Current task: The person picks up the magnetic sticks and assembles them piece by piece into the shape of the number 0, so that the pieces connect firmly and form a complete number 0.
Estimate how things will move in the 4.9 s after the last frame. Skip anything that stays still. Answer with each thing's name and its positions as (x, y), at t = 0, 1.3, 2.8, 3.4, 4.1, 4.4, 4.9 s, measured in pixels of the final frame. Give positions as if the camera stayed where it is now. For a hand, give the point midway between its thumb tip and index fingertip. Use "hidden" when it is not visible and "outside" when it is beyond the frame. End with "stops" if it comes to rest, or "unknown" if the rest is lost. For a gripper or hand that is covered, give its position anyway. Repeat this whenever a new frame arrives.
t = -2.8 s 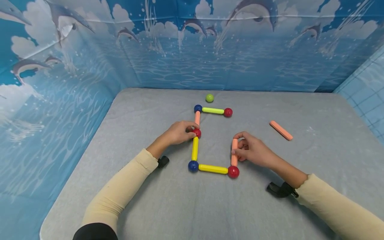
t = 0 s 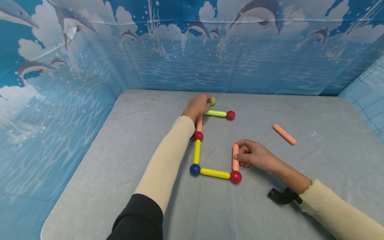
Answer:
green magnetic ball: (212, 101) (213, 110) (226, 131) (230, 135) (231, 137) stops
left hand: (217, 103) (222, 109) (233, 131) (237, 135) (238, 138) (239, 138) (227, 126)

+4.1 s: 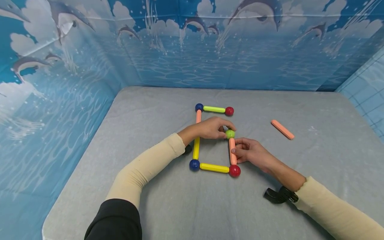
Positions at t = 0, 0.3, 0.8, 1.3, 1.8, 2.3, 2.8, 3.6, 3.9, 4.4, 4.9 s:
salmon pink magnetic stick: (283, 129) (283, 129) (283, 129) (283, 129) (283, 129) (283, 129) (283, 129) (279, 132) (279, 133) (265, 142) (258, 143)
left hand: (237, 134) (237, 134) (226, 122) (206, 127) (205, 132) stops
right hand: (237, 147) (236, 147) (236, 146) (239, 146) (239, 147) (243, 145) (287, 117) (283, 128) (281, 128) (265, 135) (258, 136)

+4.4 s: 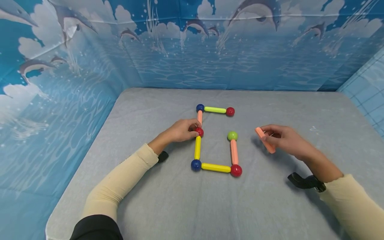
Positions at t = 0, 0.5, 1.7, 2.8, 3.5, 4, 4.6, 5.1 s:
salmon pink magnetic stick: (265, 140) (258, 141) (243, 117) (234, 120) (233, 122) stops
right hand: (265, 134) (258, 135) (248, 108) (240, 111) (238, 115) stops

